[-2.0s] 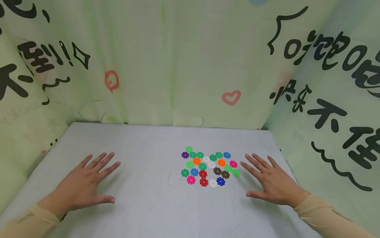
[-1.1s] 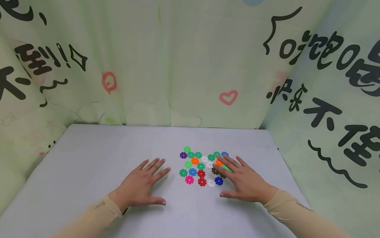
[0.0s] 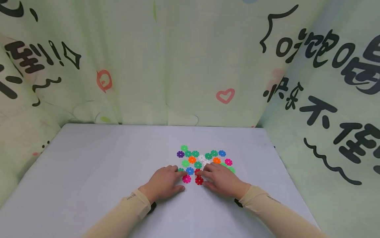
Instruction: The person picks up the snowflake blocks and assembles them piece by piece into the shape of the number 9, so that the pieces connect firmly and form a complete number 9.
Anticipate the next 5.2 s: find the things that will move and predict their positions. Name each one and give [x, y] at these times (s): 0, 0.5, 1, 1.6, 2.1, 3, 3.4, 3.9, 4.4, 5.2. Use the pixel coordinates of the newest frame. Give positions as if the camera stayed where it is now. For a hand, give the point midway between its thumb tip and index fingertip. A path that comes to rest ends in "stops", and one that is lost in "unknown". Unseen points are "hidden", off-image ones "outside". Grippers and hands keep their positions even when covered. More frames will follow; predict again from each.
pink snowflake block: [186, 178] [187, 180] [185, 182] [184, 182] [184, 183] [182, 178] [182, 178] [181, 179] [180, 177] [176, 181]
red snowflake block: [199, 180] [199, 180] [200, 180] [200, 180] [201, 180] [199, 180] [198, 180] [199, 179] [198, 178] [185, 181]
left hand: [191, 181] [191, 182] [189, 183] [189, 183] [188, 183] [185, 180] [185, 179] [185, 179] [185, 178] [182, 182]
right hand: [205, 179] [203, 181] [203, 181] [204, 181] [204, 180] [203, 180] [202, 179] [203, 179] [202, 177] [191, 177]

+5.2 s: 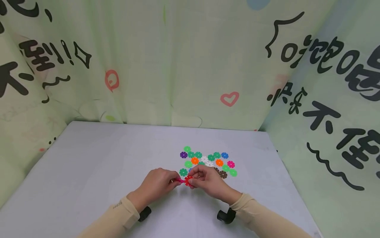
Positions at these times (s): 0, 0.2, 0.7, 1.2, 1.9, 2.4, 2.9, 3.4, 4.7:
pink snowflake block: [180, 180] [180, 181] [181, 182] [181, 180] [177, 181] [173, 182] [172, 183] [171, 183] [172, 179]
red snowflake block: [189, 181] [189, 182] [188, 184] [187, 183] [185, 182] [180, 182] [180, 183] [179, 183] [179, 178]
white snowflake block: hidden hidden hidden hidden hidden [211, 183] [211, 183] [211, 184] [186, 180]
right hand: [194, 177] [194, 178] [193, 180] [192, 178] [192, 178] [213, 177] [215, 182] [215, 183] [192, 181]

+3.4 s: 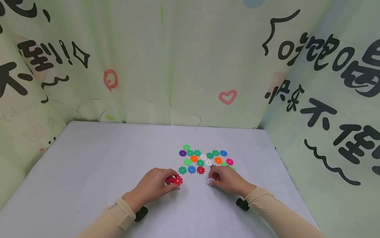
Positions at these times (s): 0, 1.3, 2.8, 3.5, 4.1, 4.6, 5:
red snowflake block: [178, 180] [178, 175] [171, 174] [169, 175] [168, 175] stops
white snowflake block: [210, 181] [185, 178] [181, 172] [176, 175] stops
dark blue snowflake block: [218, 178] [218, 178] [218, 178] [218, 178] [217, 177] [217, 178] [201, 177]
left hand: [184, 182] [184, 177] [185, 173] [183, 175] stops
right hand: [214, 180] [191, 179] [189, 173] [216, 172] [221, 177] [220, 177] [206, 175]

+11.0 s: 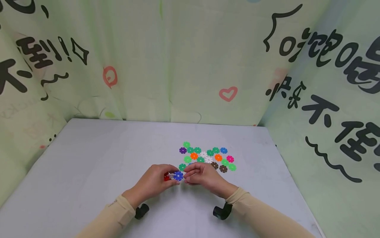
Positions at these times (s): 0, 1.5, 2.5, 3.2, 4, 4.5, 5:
dark blue snowflake block: [178, 176] [176, 176] [175, 172] [175, 170] [176, 169] [174, 169] [173, 172]
red snowflake block: hidden [202, 168] [182, 175] [182, 173] stops
left hand: [185, 177] [182, 177] [181, 173] stops
right hand: [191, 174] [207, 168] [190, 176] [188, 174] stops

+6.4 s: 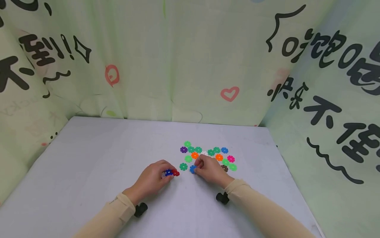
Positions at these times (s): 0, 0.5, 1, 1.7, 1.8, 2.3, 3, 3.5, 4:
light blue snowflake block: [193, 169] [184, 175] [182, 176] [182, 176] [181, 176] [181, 176] [179, 177] [176, 176] [175, 176]
right hand: [200, 167] [190, 173] [189, 173] [189, 173] [189, 173] [188, 172] [189, 173] [193, 164] [189, 165]

